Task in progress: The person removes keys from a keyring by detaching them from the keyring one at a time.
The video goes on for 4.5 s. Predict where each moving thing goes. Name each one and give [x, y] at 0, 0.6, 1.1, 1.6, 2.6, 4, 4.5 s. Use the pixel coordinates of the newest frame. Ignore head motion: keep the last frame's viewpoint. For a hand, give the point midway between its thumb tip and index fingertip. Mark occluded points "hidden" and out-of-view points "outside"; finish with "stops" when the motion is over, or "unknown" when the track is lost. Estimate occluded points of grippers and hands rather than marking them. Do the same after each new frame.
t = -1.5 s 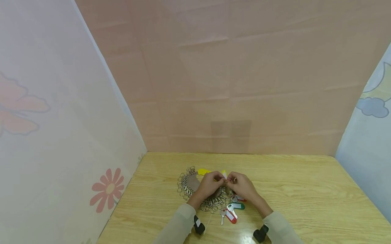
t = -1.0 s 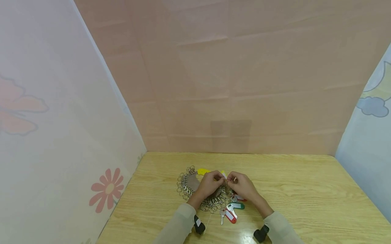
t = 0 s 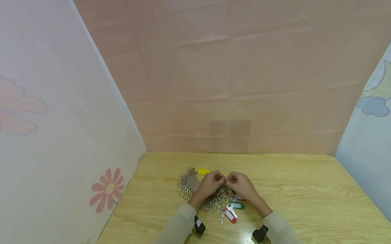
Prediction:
key with yellow tag: [225, 180] [226, 180] [227, 180] [228, 180] [232, 177] [245, 174] [250, 172]
right hand: [230, 184] [231, 182] [232, 181] [233, 180] [237, 176] [252, 172] [257, 169]

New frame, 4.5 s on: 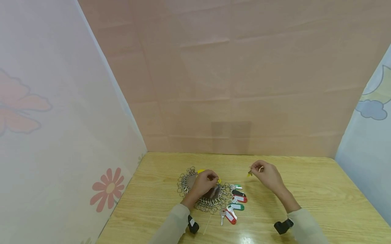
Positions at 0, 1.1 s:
key with yellow tag: [250, 173] [263, 171]
right hand: [257, 170] [270, 169]

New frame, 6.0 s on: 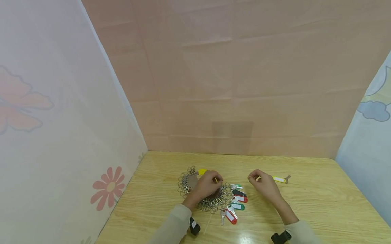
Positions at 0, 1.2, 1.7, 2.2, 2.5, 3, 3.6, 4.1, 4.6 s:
left hand: [226, 184] [232, 187] [233, 189] [233, 189] [233, 189] [233, 188] [232, 187] stops
right hand: [254, 180] [235, 189] [233, 190] [233, 189] [233, 190] [234, 189] [235, 187] stops

